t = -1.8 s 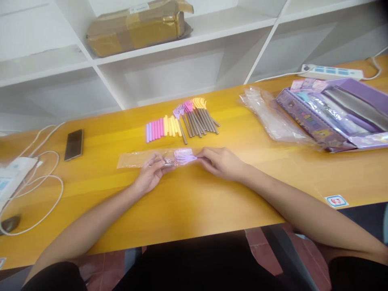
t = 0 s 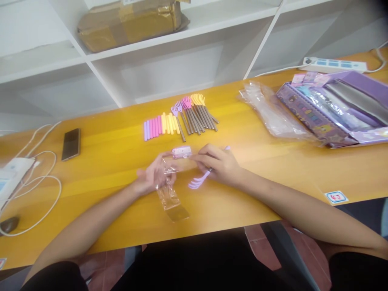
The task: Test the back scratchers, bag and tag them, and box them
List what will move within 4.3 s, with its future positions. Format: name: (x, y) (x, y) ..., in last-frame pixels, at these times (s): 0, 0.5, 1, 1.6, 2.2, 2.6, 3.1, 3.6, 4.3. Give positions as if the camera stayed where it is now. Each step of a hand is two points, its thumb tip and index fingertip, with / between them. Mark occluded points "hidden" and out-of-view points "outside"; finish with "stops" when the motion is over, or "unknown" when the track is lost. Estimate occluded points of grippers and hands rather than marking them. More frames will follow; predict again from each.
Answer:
purple back scratcher with handle: (209, 171) (208, 171) (209, 165) (207, 163) (207, 162) (203, 166) (191, 166) (176, 158) (170, 166)
clear plastic sleeve bag: (167, 184) (150, 179) (152, 162) (153, 163) (153, 164) (154, 167) (152, 164) (147, 160) (142, 165)
left hand: (147, 171)/(171, 155) (175, 182)/(176, 155) (165, 159)/(175, 160) (166, 162)/(172, 163) (168, 164)/(173, 163) (174, 170)/(177, 165) (171, 166)/(174, 163) (160, 157)/(162, 156) (168, 165)/(171, 163)
right hand: (203, 160)/(191, 158) (200, 161)/(190, 160) (196, 180)/(200, 162) (191, 165)/(198, 163) (192, 162)/(201, 162) (188, 166)/(192, 156) (190, 166)/(197, 172) (193, 158)/(201, 165) (188, 168)/(187, 171)

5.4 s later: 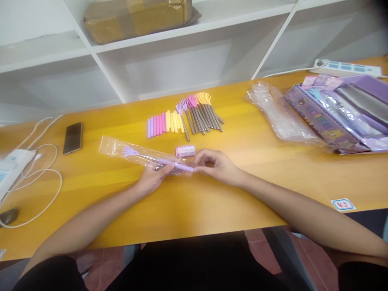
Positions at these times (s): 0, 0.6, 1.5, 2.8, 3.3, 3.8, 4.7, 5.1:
purple back scratcher with handle: (158, 160) (155, 160) (157, 154) (154, 152) (158, 155) (159, 155) (165, 153) (169, 154)
clear plastic sleeve bag: (147, 157) (146, 155) (153, 151) (146, 146) (149, 148) (151, 147) (159, 145) (165, 147)
left hand: (173, 165)/(176, 164) (178, 173)/(182, 172) (178, 170)/(182, 173) (188, 182)/(186, 176) (185, 178)/(185, 176) (187, 185)/(188, 180) (187, 190)/(189, 182) (187, 187)/(183, 189)
right hand: (192, 170)/(196, 166) (188, 176)/(188, 169) (194, 181)/(188, 179) (185, 176)/(188, 173) (191, 165)/(192, 162) (185, 183)/(196, 182) (184, 186)/(182, 193) (186, 182)/(180, 192)

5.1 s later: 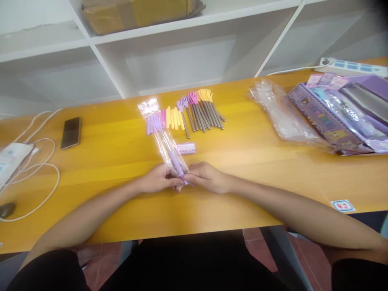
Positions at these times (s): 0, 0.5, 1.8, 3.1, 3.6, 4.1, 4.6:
purple back scratcher with handle: (168, 150) (175, 148) (174, 150) (174, 154) (174, 181) (180, 200) (181, 204)
clear plastic sleeve bag: (164, 143) (171, 139) (171, 142) (172, 146) (172, 175) (179, 195) (179, 200)
left hand: (185, 184)/(182, 186) (182, 182)/(178, 186) (180, 184)/(175, 189) (171, 162)/(177, 164) (159, 142)/(162, 141) (168, 150)/(166, 154) (169, 152)/(167, 159)
right hand: (185, 179)/(179, 190) (186, 178)/(193, 190) (187, 182)/(190, 193) (184, 190)/(184, 194) (193, 149)/(194, 144) (193, 147)/(196, 147) (191, 149)/(198, 151)

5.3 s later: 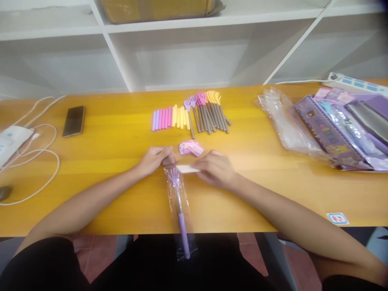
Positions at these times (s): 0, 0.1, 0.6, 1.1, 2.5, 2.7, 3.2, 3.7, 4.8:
purple back scratcher with handle: (181, 210) (181, 215) (184, 226) (184, 224) (186, 218) stops
clear plastic sleeve bag: (180, 206) (181, 211) (183, 217) (184, 216) (186, 212) stops
small printed paper tag: (189, 169) (182, 174) (189, 156) (190, 153) (189, 153) (189, 152) (186, 157) (185, 159) (185, 166)
left hand: (173, 148)/(172, 164) (174, 151)/(175, 167) (180, 159)/(183, 162) (176, 156)/(182, 157) (166, 149)/(181, 154) (166, 148)/(181, 153) (165, 148)/(181, 152) (166, 149)/(181, 153) (169, 153)/(185, 153)
right hand: (194, 170)/(191, 169) (191, 175)/(186, 175) (195, 159)/(190, 159) (195, 160)/(193, 150) (196, 156)/(200, 152) (195, 157)/(198, 153) (193, 160)/(194, 157) (196, 159)/(191, 157) (197, 164)/(188, 162)

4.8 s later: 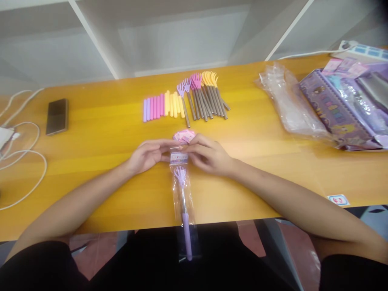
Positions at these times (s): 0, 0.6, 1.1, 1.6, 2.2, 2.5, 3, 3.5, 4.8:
purple back scratcher with handle: (184, 212) (185, 212) (186, 218) (186, 218) (186, 219) (186, 219) (186, 220) (186, 219) (258, 157)
clear plastic sleeve bag: (184, 205) (184, 205) (186, 210) (186, 211) (186, 214) (185, 215) (185, 215) (185, 214) (261, 149)
small printed paper tag: (179, 158) (179, 159) (180, 163) (182, 163) (179, 164) (179, 165) (180, 163) (179, 162) (287, 85)
left hand: (161, 145)/(179, 144) (161, 146)/(179, 144) (162, 147)/(180, 145) (171, 157)/(182, 149) (177, 162)/(182, 158) (178, 164)/(181, 159) (180, 169)/(183, 161) (177, 168)/(179, 159) (170, 158)/(181, 145)
right hand: (192, 155)/(182, 154) (191, 156)/(180, 153) (188, 161)/(178, 159) (194, 157)/(183, 158) (194, 168)/(184, 170) (193, 170)/(186, 174) (180, 167)/(190, 166) (183, 167)/(194, 169) (255, 171)/(254, 165)

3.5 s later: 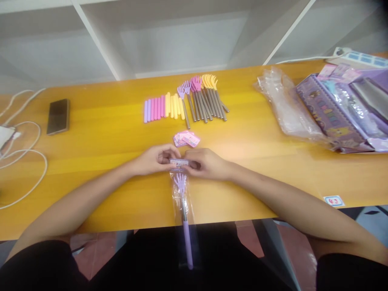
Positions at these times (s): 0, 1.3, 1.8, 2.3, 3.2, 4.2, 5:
purple back scratcher with handle: (186, 219) (256, 158) (311, 127) (348, 107) hidden hidden hidden
clear plastic sleeve bag: (185, 214) (259, 151) (313, 123) (347, 104) hidden hidden hidden
small printed paper tag: (179, 162) (284, 90) hidden hidden hidden hidden hidden
purple claw on bare metal shaft: (192, 102) (192, 102) (192, 102) (192, 102) (192, 102) (190, 102) (140, 113)
left hand: (177, 168)/(179, 159) (170, 159)/(181, 146) (175, 165)/(183, 155) (177, 169)/(181, 169) (178, 173)/(179, 176) stops
right hand: (183, 167)/(194, 169) (254, 172)/(253, 166) unknown

